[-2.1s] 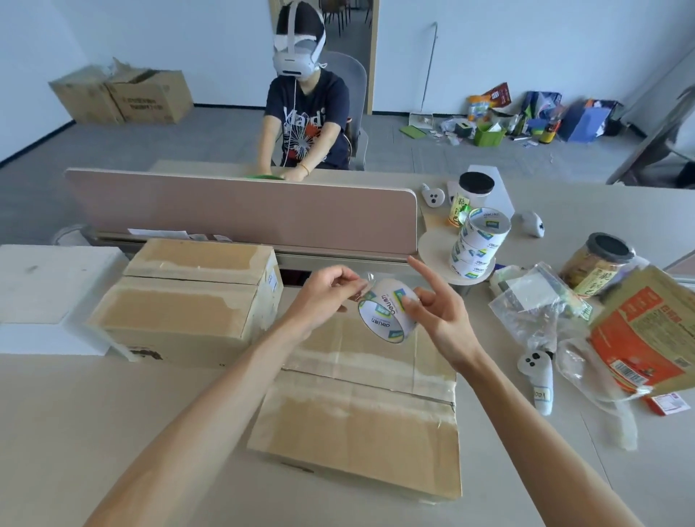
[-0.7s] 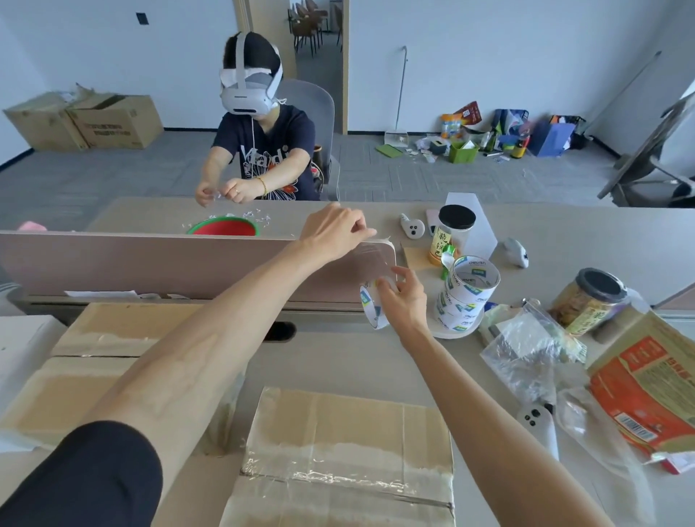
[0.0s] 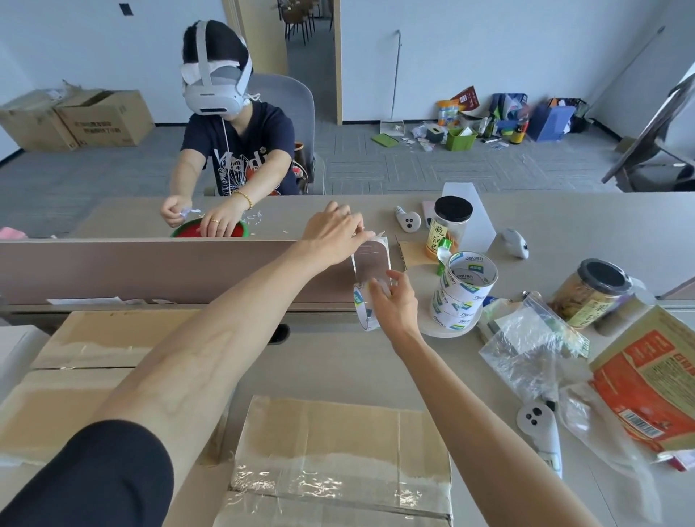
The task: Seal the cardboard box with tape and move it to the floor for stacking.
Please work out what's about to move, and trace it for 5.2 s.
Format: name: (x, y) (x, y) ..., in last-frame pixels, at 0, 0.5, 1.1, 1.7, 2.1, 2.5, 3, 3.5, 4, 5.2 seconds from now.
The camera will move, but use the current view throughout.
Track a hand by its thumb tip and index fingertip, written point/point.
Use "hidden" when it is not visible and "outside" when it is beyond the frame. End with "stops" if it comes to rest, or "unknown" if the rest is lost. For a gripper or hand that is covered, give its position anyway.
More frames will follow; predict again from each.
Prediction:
brown cardboard box: (339, 475) (339, 475) (339, 475) (339, 475) (339, 475) (339, 475) (348, 472) (353, 480) (357, 521) outside
left hand: (373, 229)/(355, 232) (369, 227)/(339, 231) (333, 228)/(329, 229) (305, 322)/(312, 307) (261, 455)/(269, 429) outside outside outside outside unknown
right hand: (375, 279)/(387, 272) (374, 279)/(388, 274) (382, 289)/(384, 288) (391, 327)/(387, 320) (420, 431)/(415, 414) outside outside outside outside unknown

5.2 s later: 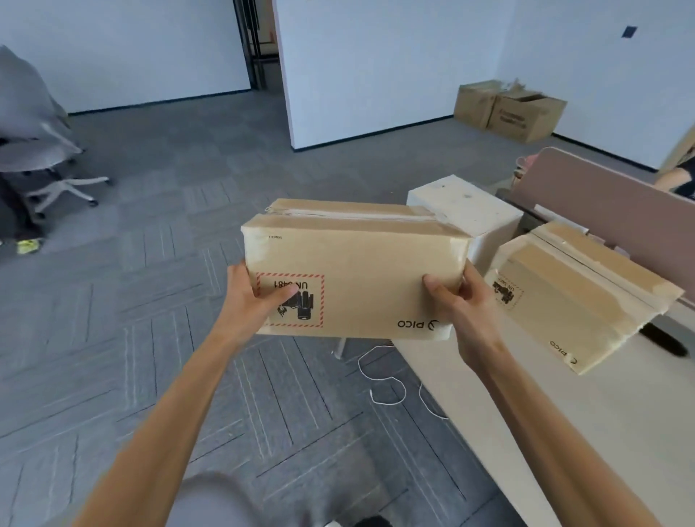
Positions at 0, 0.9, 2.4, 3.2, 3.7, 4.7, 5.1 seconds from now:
brown cardboard box: (354, 269) (314, 146) (400, 156) (402, 225) (407, 239) stops
left hand: (298, 290)/(272, 265) (278, 140)/(270, 126) (386, 122)/(392, 115) (403, 195)/(418, 194) (406, 205)/(421, 205) (404, 200)/(418, 202) (403, 196)/(418, 201)
right hand: (429, 279)/(434, 261) (344, 144)/(350, 134) (382, 132)/(392, 136) (370, 199)/(374, 204) (373, 212)/(376, 217) (372, 212)/(375, 218) (369, 206)/(369, 215)

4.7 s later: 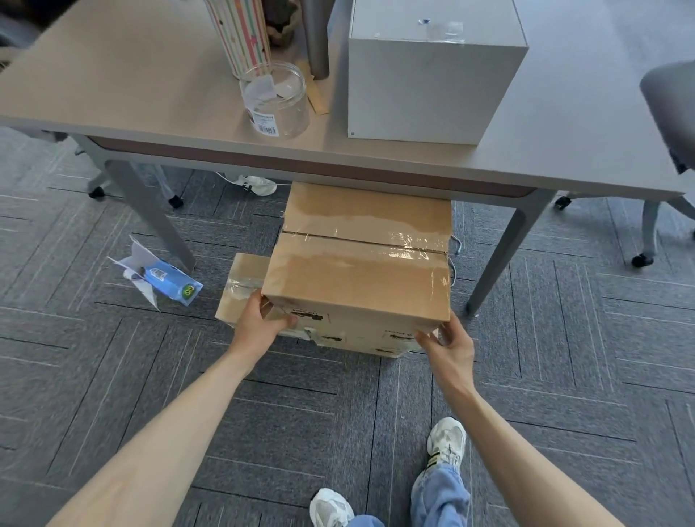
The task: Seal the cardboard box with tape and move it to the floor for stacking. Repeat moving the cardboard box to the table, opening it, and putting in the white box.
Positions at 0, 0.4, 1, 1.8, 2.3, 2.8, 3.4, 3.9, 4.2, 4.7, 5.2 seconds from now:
brown cardboard box: (361, 264) (361, 262) (474, 204) stops
left hand: (300, 319)/(277, 290) (289, 335)/(270, 298) (409, 355)/(398, 315) outside outside outside outside outside outside outside outside
right hand: (416, 335)/(431, 303) (425, 344)/(439, 319) (600, 374)/(588, 352) outside outside outside outside outside outside outside outside

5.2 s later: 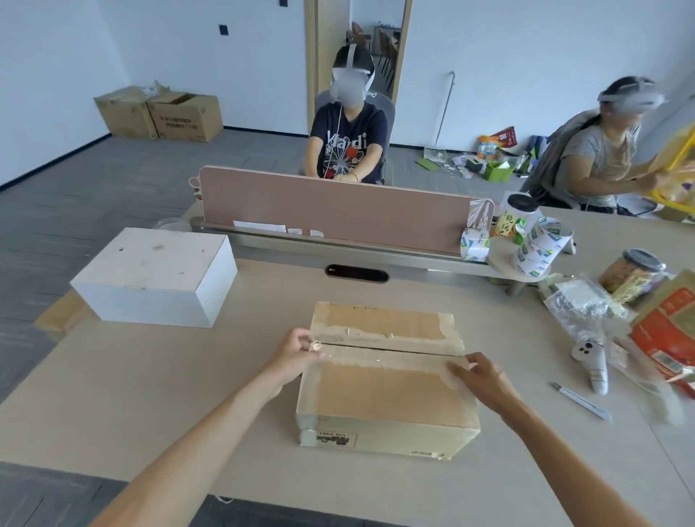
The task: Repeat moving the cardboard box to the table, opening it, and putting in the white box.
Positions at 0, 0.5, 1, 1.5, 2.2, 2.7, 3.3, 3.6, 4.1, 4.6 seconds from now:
brown cardboard box: (386, 378) (384, 377) (381, 380) (381, 396) (380, 378) (378, 384) (380, 362) (382, 357) (379, 357) (395, 373)
left hand: (324, 355)/(312, 336) (308, 358)/(326, 334) (334, 373)/(341, 375) (334, 409)/(340, 396) (349, 317)/(345, 291) (370, 338)/(344, 288) (335, 293)/(341, 265) (278, 307)/(299, 291) (310, 377)/(307, 331) (325, 383)/(325, 347)
right hand: (451, 363)/(459, 367) (454, 364)/(465, 370) (447, 386)/(460, 406) (426, 414)/(434, 415) (417, 321)/(420, 296) (393, 318)/(414, 293) (417, 316)/(421, 289) (463, 338)/(451, 310) (460, 371)/(479, 361) (484, 385)/(479, 357)

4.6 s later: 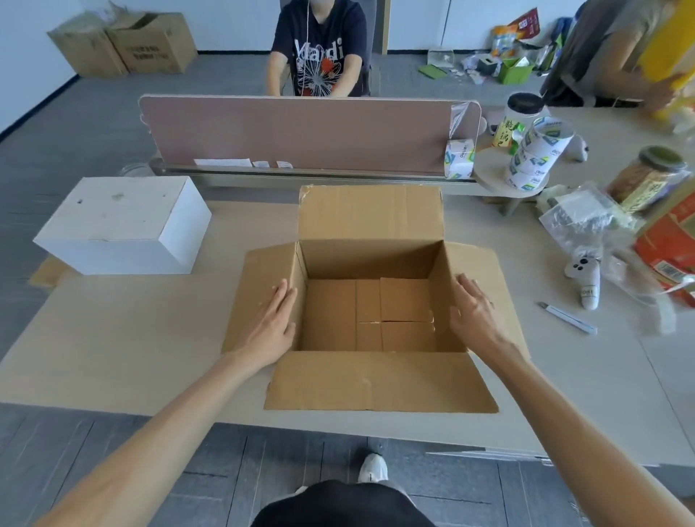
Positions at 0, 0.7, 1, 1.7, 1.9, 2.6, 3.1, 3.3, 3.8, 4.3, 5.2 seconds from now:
brown cardboard box: (372, 304) (366, 326) (366, 326) (366, 326) (366, 326) (366, 326) (366, 326) (366, 326) (366, 326) (366, 326) (373, 288)
white box: (125, 224) (125, 224) (125, 224) (125, 224) (128, 222) (93, 218) (121, 158) (238, 185) (368, 258) (378, 262) (375, 267)
left hand: (291, 320)/(290, 286) (180, 325)/(182, 305) (88, 321)/(84, 294) (58, 256)/(36, 242) (75, 255)/(68, 244) (10, 238)/outside outside (112, 253)/(72, 213) (305, 301)/(280, 281) (309, 298)/(292, 283) (283, 283)/(288, 253)
right hand: (455, 311)/(452, 283) (286, 312)/(281, 293) (186, 307)/(191, 283) (144, 252)/(182, 234) (150, 255)/(173, 229) (104, 237)/(122, 212) (117, 210)/(144, 157) (268, 249)/(289, 198) (440, 303)/(459, 263) (434, 301)/(446, 269) (461, 283)/(472, 255)

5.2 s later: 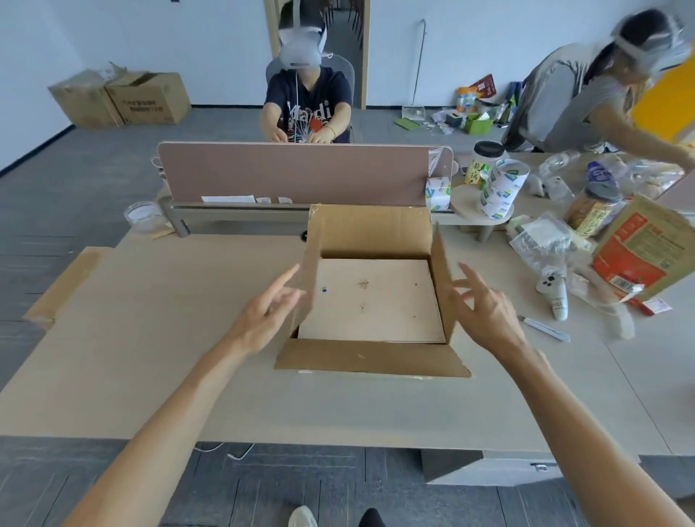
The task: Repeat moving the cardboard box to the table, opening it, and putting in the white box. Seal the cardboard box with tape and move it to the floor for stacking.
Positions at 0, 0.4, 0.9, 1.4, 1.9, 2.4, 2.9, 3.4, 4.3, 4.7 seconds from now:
roll of clear packing tape: (438, 193) (438, 193) (438, 193) (438, 193) (438, 193) (438, 193) (438, 193) (438, 193) (450, 187) (464, 168)
brown cardboard box: (376, 296) (378, 302) (366, 287) (365, 283) (368, 282) (369, 289) (376, 284) (401, 244) stops
left hand: (301, 290)/(303, 267) (324, 376)/(327, 328) (312, 283)/(313, 266) (316, 241)/(302, 225) (282, 217)/(306, 237) (348, 266)/(347, 263) (362, 267)/(360, 252) (423, 198)/(420, 194) (450, 132)/(453, 133) (462, 110)/(460, 109)
right hand: (449, 288)/(456, 265) (410, 380)/(402, 337) (419, 282)/(419, 277) (417, 258)/(425, 251) (457, 221)/(437, 232) (397, 268)/(399, 271) (396, 272)/(397, 266) (447, 193)/(451, 191) (457, 160)/(453, 164) (471, 138)/(478, 139)

